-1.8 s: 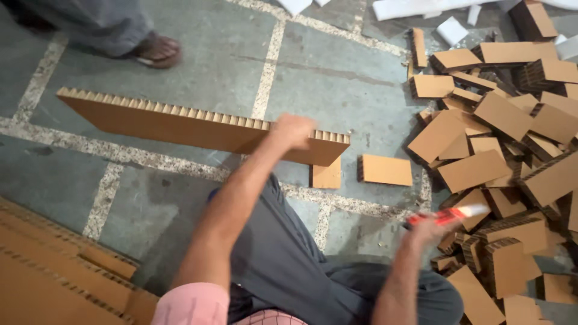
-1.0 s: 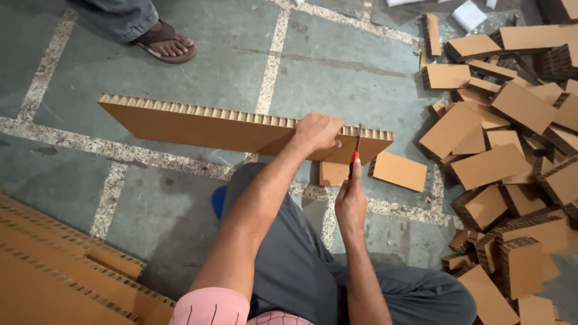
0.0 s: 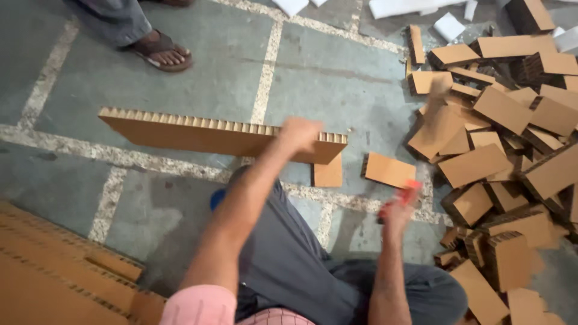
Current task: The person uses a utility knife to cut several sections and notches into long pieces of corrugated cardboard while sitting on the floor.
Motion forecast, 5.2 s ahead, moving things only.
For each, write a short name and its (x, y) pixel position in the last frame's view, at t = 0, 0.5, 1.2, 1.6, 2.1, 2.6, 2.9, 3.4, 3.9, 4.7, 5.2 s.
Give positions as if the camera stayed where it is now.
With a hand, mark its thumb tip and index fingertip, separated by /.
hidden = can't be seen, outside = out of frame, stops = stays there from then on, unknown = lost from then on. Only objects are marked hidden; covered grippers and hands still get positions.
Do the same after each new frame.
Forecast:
orange utility knife: (404, 197) (348, 168) (345, 157) (326, 188) (442, 214) (346, 170) (346, 168) (332, 167) (425, 197) (345, 168) (344, 164)
long honeycomb cardboard strip: (226, 137) (259, 144) (263, 141) (244, 143) (243, 143) (277, 144) (280, 143) (275, 136) (255, 142) (297, 145) (298, 145)
small cardboard block: (438, 97) (513, 39) hidden hidden hidden hidden hidden hidden hidden hidden hidden
small cardboard block: hidden hidden hidden (356, 160) (387, 181) (429, 209) stops
left hand: (306, 148)/(306, 136) (327, 150)/(324, 134) (326, 146)/(325, 131) (325, 149)/(325, 133) (299, 149)/(298, 133) (325, 153)/(326, 139) (327, 148)/(327, 138) (323, 143)/(324, 136) (318, 146)/(320, 130) (323, 148)/(323, 135) (323, 146)/(323, 136)
right hand: (390, 200)/(405, 186) (342, 187)/(356, 165) (337, 175)/(349, 153) (327, 204)/(330, 182) (428, 215)/(455, 208) (338, 191)/(351, 169) (338, 186)/(351, 163) (329, 190)/(336, 165) (407, 194)/(421, 189) (339, 186)/(351, 164) (338, 183)/(350, 161)

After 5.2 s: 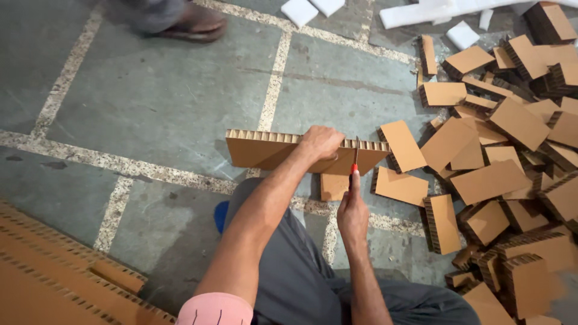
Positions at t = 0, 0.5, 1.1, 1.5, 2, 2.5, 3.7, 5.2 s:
orange utility knife: (354, 174) (353, 173) (388, 198) (399, 211) (361, 179) (357, 173) (400, 214) (334, 201)
long honeycomb cardboard strip: (307, 153) (309, 153) (287, 155) (327, 162) (328, 156) (329, 156) (333, 165) (327, 164)
small cardboard block: hidden hidden (401, 139) (413, 107) stops
left hand: (332, 155)/(332, 144) (333, 158)/(333, 148) (329, 158)/(331, 145) (345, 168)/(349, 151) (327, 157)/(330, 141) (327, 156)/(328, 142) (337, 167)/(341, 150) (333, 162)/(334, 147)
right hand: (347, 194)/(360, 171) (343, 193)/(357, 171) (386, 205)/(397, 194) (389, 218)/(414, 205) (351, 197)/(366, 176) (349, 191)/(363, 170) (394, 218)/(419, 205) (333, 217)/(340, 193)

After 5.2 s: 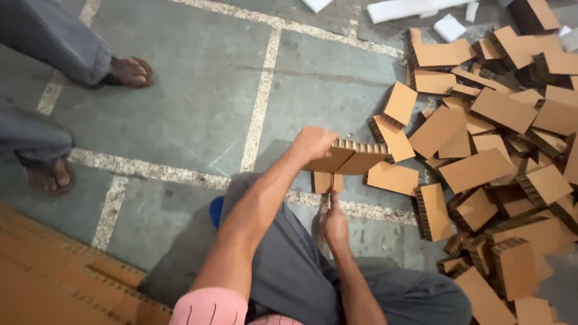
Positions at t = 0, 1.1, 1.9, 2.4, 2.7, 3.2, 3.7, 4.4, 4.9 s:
orange utility knife: (332, 192) (348, 173) (342, 166) (404, 195) (393, 197) (352, 190) (346, 184) (296, 147) (296, 148)
long honeycomb cardboard strip: (323, 156) (346, 155) (348, 150) (326, 161) (320, 179) (335, 219) hidden hidden hidden
small cardboard block: (399, 103) (399, 103) (399, 103) (399, 103) (399, 103) (399, 103) (399, 103) (399, 103) (399, 88)
small cardboard block: (361, 158) (456, 85) stops
small cardboard block: hidden hidden hidden (383, 113) (383, 113) (383, 113) (383, 113) (373, 91) hidden
left hand: (329, 154)/(329, 140) (338, 153)/(334, 141) (339, 150)/(335, 142) (334, 161)/(332, 150) (314, 162)/(312, 156) (363, 197)/(366, 190) (350, 181)/(350, 173) (301, 141)/(304, 146) (301, 142)/(304, 148)
right hand: (332, 207)/(337, 184) (341, 190)/(354, 168) (334, 188)/(347, 168) (392, 197)/(408, 188) (388, 203)/(388, 200) (356, 204)/(358, 199) (347, 189)/(345, 183) (379, 105)/(394, 94) (398, 94)/(406, 90)

